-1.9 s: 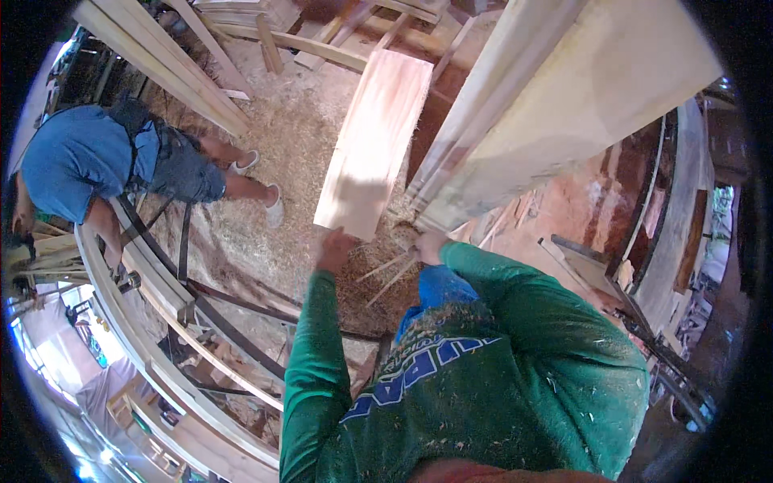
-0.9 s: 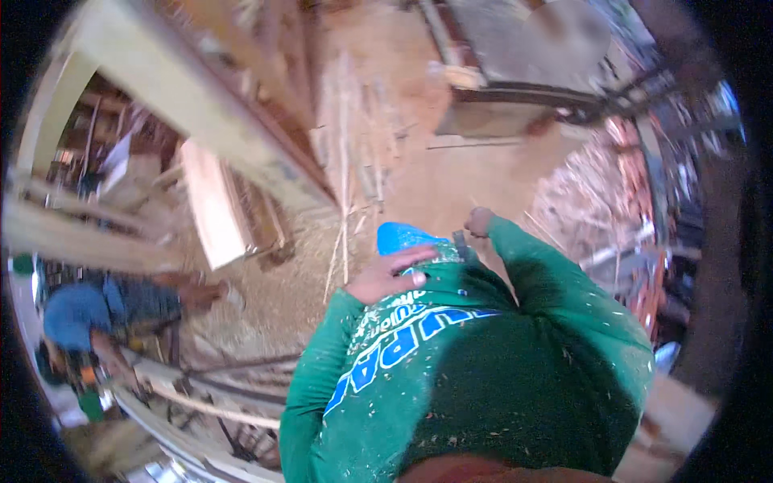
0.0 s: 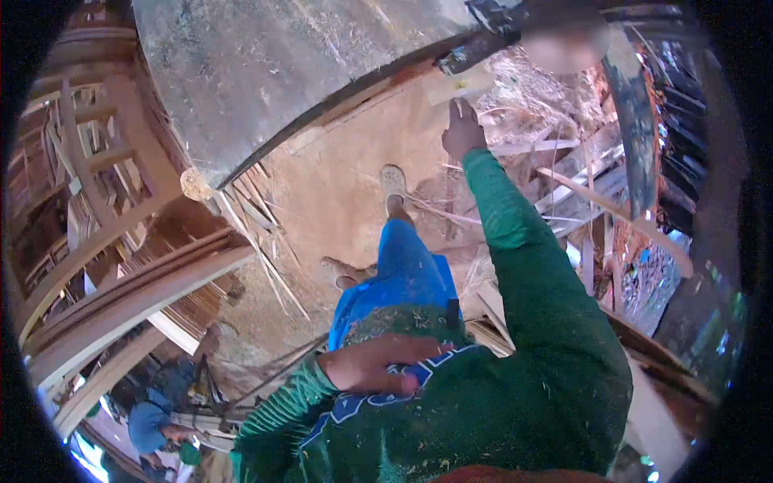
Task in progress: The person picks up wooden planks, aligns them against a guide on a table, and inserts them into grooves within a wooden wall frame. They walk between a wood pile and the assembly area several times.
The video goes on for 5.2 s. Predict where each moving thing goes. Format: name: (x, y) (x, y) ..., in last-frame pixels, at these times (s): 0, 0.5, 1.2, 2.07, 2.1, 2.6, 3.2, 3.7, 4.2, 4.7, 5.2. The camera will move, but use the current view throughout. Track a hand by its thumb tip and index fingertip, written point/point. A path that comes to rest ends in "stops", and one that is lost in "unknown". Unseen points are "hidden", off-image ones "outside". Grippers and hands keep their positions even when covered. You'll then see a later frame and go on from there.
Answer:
pale plank with one rough edge: (457, 87) (454, 137) (341, 242) (231, 212) (220, 205) (223, 196) (187, 242) (152, 177) (124, 67) (113, 15) hidden
left hand: (407, 392)/(436, 350) (331, 292)/(322, 280) (286, 274)/(304, 271) (162, 308)/(163, 270) (153, 312)/(153, 269) (125, 315)/(128, 302) (93, 309)/(105, 278) (59, 190)/(73, 179) unknown
right hand: (449, 130)/(453, 102) (457, 148)/(458, 138) (402, 312)/(383, 288) (363, 249)/(361, 230) (359, 239)/(359, 220) (184, 284)/(183, 251) (99, 317)/(85, 296) (48, 184)/(59, 182) (70, 104)/(78, 82) unknown

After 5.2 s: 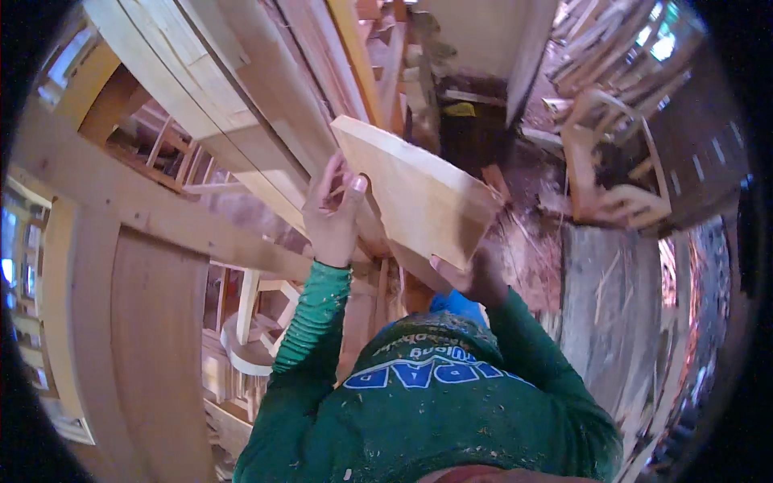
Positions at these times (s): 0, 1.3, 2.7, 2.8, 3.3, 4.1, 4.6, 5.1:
pale plank with one rough edge: (420, 205) (367, 123) (362, 118) (362, 122) (448, 79) (468, 121) (459, 124) (466, 119)
left hand: (360, 178)/(338, 155) (308, 105)/(290, 129) (308, 103)/(290, 120) (306, 105)/(287, 125) (367, 183)/(358, 186) (374, 157)/(363, 162) (374, 164)/(361, 162) (369, 165)/(359, 166)
right hand: (437, 263)/(437, 245) (425, 154)/(397, 134) (437, 136)/(399, 117) (439, 139)/(402, 122) (487, 118)/(470, 93) (557, 107)/(544, 99) (544, 92)/(534, 85) (540, 90)/(525, 84)

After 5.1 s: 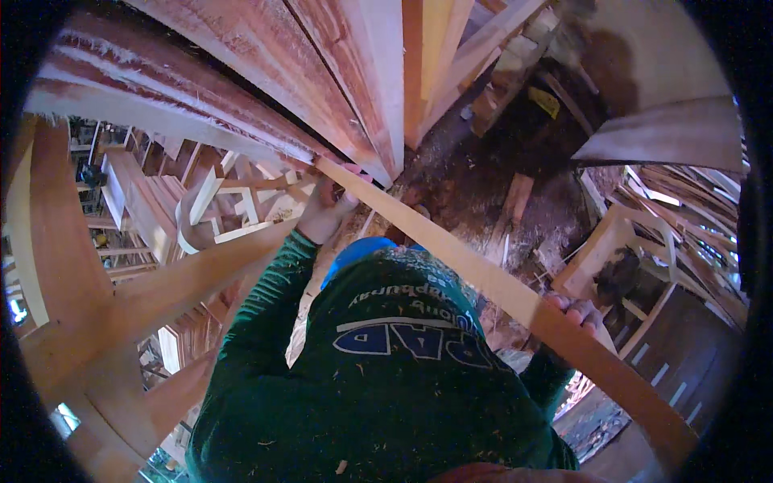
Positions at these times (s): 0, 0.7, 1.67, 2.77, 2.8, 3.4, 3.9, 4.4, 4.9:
pale plank with one rough edge: (495, 284) (509, 272) (557, 264) (292, 276) (289, 276) (256, 319) (240, 410) (239, 467) outside
left hand: (357, 196)/(353, 171) (360, 190)/(351, 164) (394, 223)/(396, 204) (323, 388)/(328, 384) (327, 386)/(331, 384) (274, 414)/(278, 411) (271, 420)/(273, 420) (244, 467)/(243, 465) outside
right hand: (586, 353)/(583, 343) (586, 338)/(582, 319) (589, 334)/(593, 310) (321, 266)/(317, 257) (317, 265)/(313, 257) (274, 306)/(267, 303) (234, 401)/(233, 400) (224, 461)/(221, 462) (227, 455)/(221, 453)

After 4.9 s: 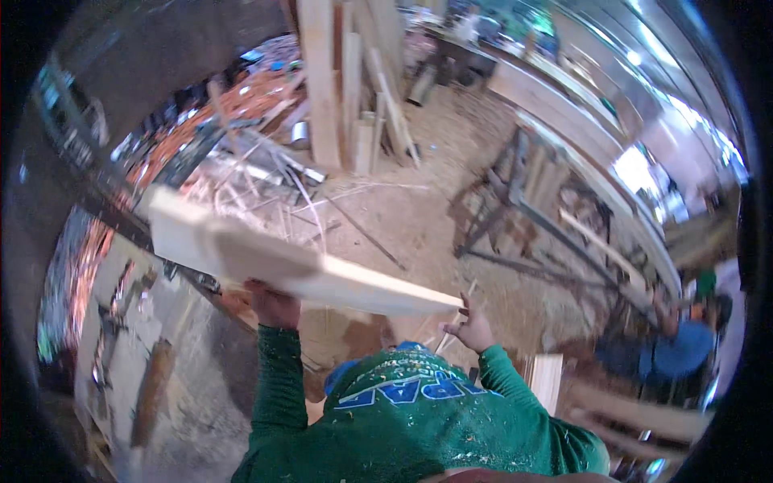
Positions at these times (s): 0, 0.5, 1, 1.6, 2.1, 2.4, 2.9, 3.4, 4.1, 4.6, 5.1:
pale plank with one rough edge: (290, 266) (266, 307) (205, 290) (182, 319) (182, 338) (174, 343) (163, 354) (159, 356) (152, 368) (144, 376) (141, 384)
left hand: (245, 280)/(263, 261) (225, 353)/(228, 319) (187, 329)/(197, 317) (166, 362)/(171, 354) (167, 386)/(173, 377) (161, 386)/(167, 372) (151, 394)/(155, 378) (149, 409)/(154, 402) (145, 427)/(147, 413) (150, 383)/(157, 368) (145, 403)/(159, 401)
right hand: (440, 327)/(461, 295) (373, 256)/(361, 243) (268, 221)/(263, 213) (224, 243)/(217, 244) (221, 257)/(214, 263) (210, 267)/(203, 272) (198, 282)/(191, 285) (189, 301)/(184, 302) (170, 337)/(159, 335) (165, 353)/(160, 355) (155, 377)/(147, 376)

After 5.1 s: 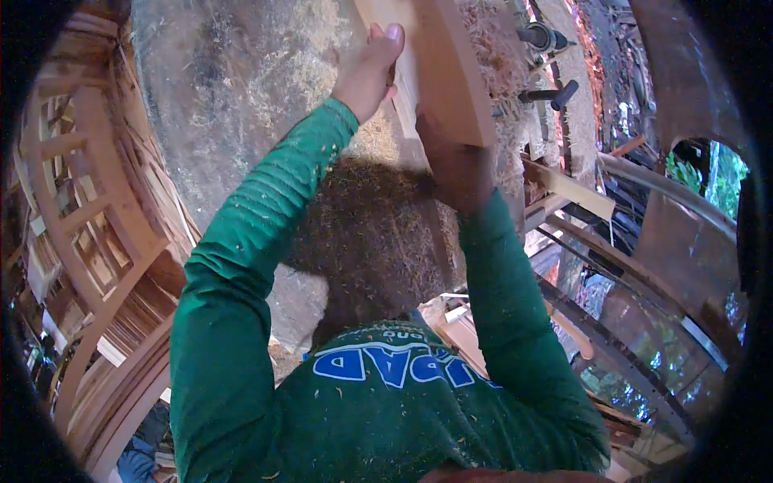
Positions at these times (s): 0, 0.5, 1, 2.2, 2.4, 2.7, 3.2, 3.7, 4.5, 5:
pale plank with one rough edge: (435, 54) (430, 33) hidden outside (347, 1) (435, 279) (452, 298) (462, 303) (447, 242) (441, 222)
left hand: (394, 30)/(378, 38) outside/(389, 2) outside (276, 5)/(277, 6) (340, 122)/(290, 18) (435, 309)/(436, 257) (236, 336)/(403, 87) (422, 220)/(449, 217) (410, 150)/(417, 132) (408, 122)/(416, 110)
right hand: (421, 118)/(437, 96) (408, 39)/(410, 22) (403, 0)/outside outside (410, 204)/(419, 161) (482, 347)/(499, 328) (452, 369)/(487, 333) (476, 399)/(488, 385) (462, 346)/(471, 332) (458, 332)/(466, 316)

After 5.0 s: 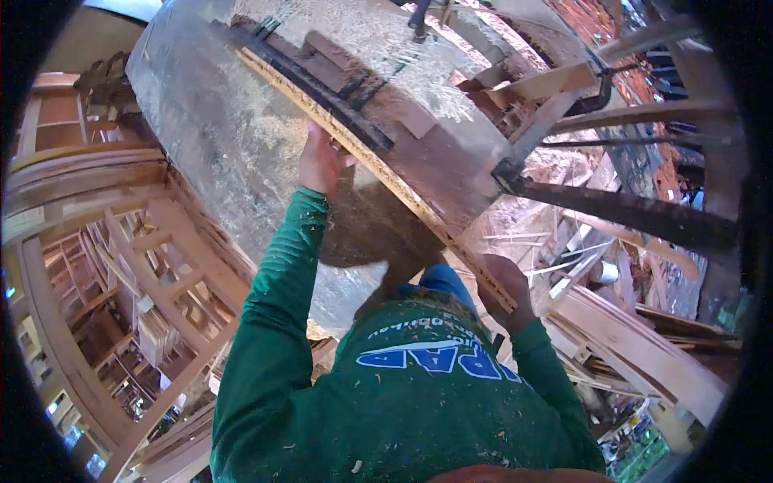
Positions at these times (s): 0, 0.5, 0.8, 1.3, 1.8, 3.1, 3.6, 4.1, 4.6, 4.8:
pale plank with one rough edge: (384, 175) (374, 153) (367, 138) (353, 124) (344, 108) (308, 72) (293, 65) (281, 60) (269, 55) (238, 37)
left hand: (307, 121)/(334, 109) (288, 100)/(321, 91) (280, 89)/(305, 78) (257, 67)/(290, 68) (256, 57)/(281, 51) (267, 65)/(292, 82) (244, 51)/(267, 38) (232, 46)/(258, 32) (218, 43)/(240, 25) (214, 50)/(238, 46)
right hand: (479, 282)/(478, 261) (468, 259)/(466, 239) (454, 242)/(459, 221) (424, 217)/(440, 187) (400, 182)/(406, 165) (289, 85)/(288, 69) (275, 70)/(277, 51) (257, 59)/(254, 39) (232, 46)/(242, 35) (240, 50)/(256, 36)

